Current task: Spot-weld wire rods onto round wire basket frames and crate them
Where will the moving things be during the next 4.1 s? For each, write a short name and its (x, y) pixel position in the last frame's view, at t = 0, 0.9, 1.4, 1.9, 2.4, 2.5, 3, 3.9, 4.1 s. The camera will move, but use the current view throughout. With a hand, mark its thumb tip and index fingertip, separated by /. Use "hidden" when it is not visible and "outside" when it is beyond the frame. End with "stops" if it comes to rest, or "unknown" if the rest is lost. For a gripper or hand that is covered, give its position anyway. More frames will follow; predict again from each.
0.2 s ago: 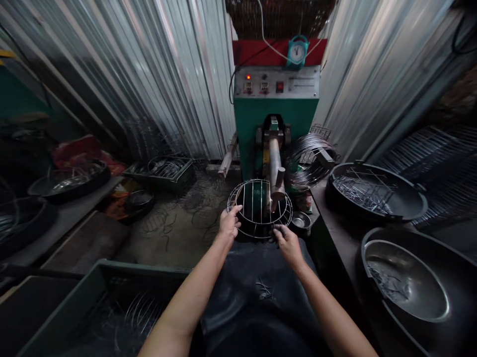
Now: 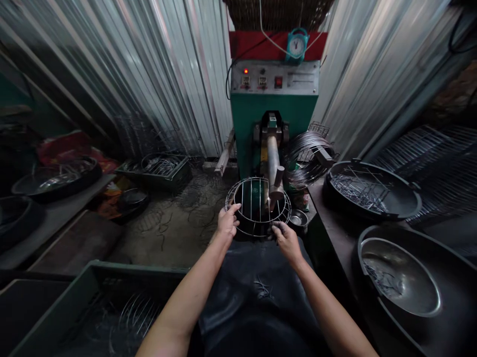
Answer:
right hand: (272, 226)/(269, 226) (271, 218)/(268, 218) (274, 216)/(271, 215) (297, 253)/(293, 250) (283, 230)/(279, 228) (271, 224)/(268, 224) (270, 222)/(267, 222) stops

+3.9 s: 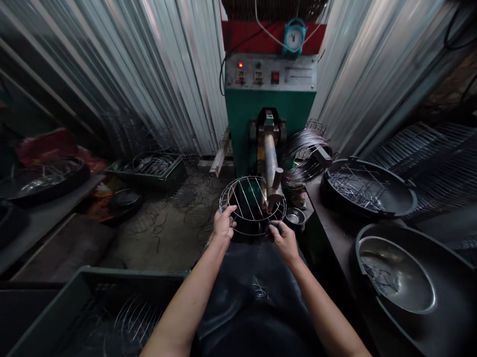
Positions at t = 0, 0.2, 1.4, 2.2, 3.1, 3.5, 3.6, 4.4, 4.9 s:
left hand: (237, 206)/(228, 209) (236, 205)/(228, 209) (239, 204)/(229, 209) (239, 202)/(231, 208) (208, 245)/(218, 243) (212, 244)/(220, 240) stops
right hand: (270, 225)/(268, 225) (270, 222)/(268, 223) (271, 223)/(269, 224) (272, 223)/(270, 221) (264, 291)/(264, 283) (262, 293)/(260, 287) (263, 291)/(260, 290) (294, 279)/(292, 277) (291, 290)/(287, 289)

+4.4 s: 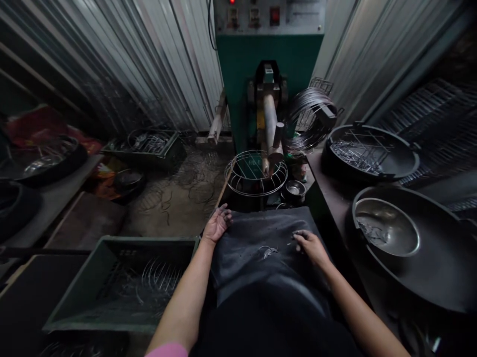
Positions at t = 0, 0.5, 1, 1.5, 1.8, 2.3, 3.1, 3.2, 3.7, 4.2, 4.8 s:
handful of short wire rods: (293, 240) (289, 240) (283, 243) (293, 237) (297, 231) (294, 232) hidden hidden hidden hidden hidden
left hand: (220, 209)/(226, 205) (220, 210)/(226, 206) (226, 168)/(226, 174) (238, 164)/(232, 171) (238, 166)/(232, 171) (235, 171)/(228, 175) (240, 176)/(230, 177) (240, 178)/(230, 177) (242, 178)/(232, 177) (242, 180)/(231, 179) (246, 177)/(236, 175)
right hand: (294, 234)/(293, 234) (292, 245)/(288, 244) (283, 243)/(277, 242) (291, 233)/(289, 233) (297, 233)/(297, 233) (294, 233)/(294, 231) (266, 194)/(263, 195) (266, 195)/(263, 196) (268, 199)/(264, 199) (268, 200)/(264, 200) (272, 197)/(268, 195)

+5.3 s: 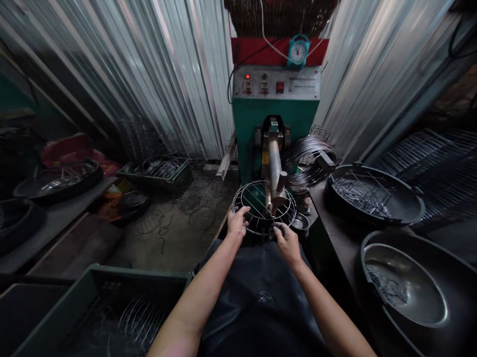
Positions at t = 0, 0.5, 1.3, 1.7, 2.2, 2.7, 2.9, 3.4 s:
handful of short wire rods: hidden hidden (302, 283) (302, 272) hidden hidden hidden hidden
right hand: (274, 227)/(271, 225) (274, 223)/(271, 222) (302, 275)/(299, 274) (303, 271)/(300, 269) (273, 228)/(271, 228) (277, 227)/(275, 226) (273, 229)/(271, 230) (273, 227)/(270, 227)

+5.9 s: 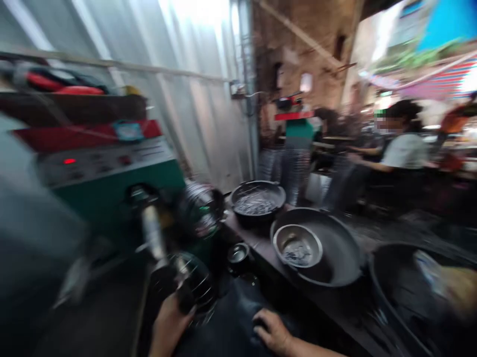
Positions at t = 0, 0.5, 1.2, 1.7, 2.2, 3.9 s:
round wire basket frame: (191, 288) (179, 281) (184, 304) (172, 311) (174, 316) (168, 318)
left hand: (196, 304)/(189, 294) (186, 301)/(180, 295) (194, 320)/(185, 314) (187, 329)/(182, 315) (186, 335)/(184, 320) (182, 336)/(174, 329)
right hand: (254, 330)/(251, 325) (252, 324)/(250, 319) (215, 282)/(218, 280) (201, 294)/(188, 283) (201, 299)/(190, 290) (347, 302)/(344, 300)

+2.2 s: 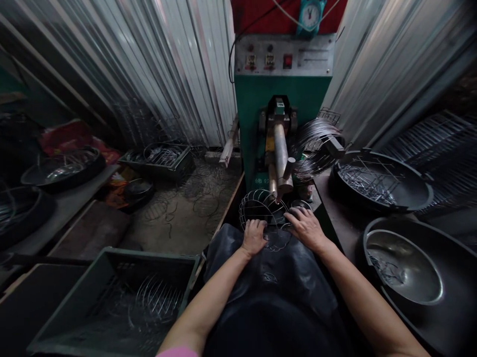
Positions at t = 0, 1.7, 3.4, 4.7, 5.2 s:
round wire basket frame: (265, 219) (260, 217) (262, 209) (263, 209) (268, 213)
left hand: (264, 235)/(267, 226) (263, 233)/(260, 225) (259, 225)/(261, 219) (257, 225)/(263, 220) (266, 226)/(264, 217)
right hand: (287, 227)/(283, 214) outside unknown

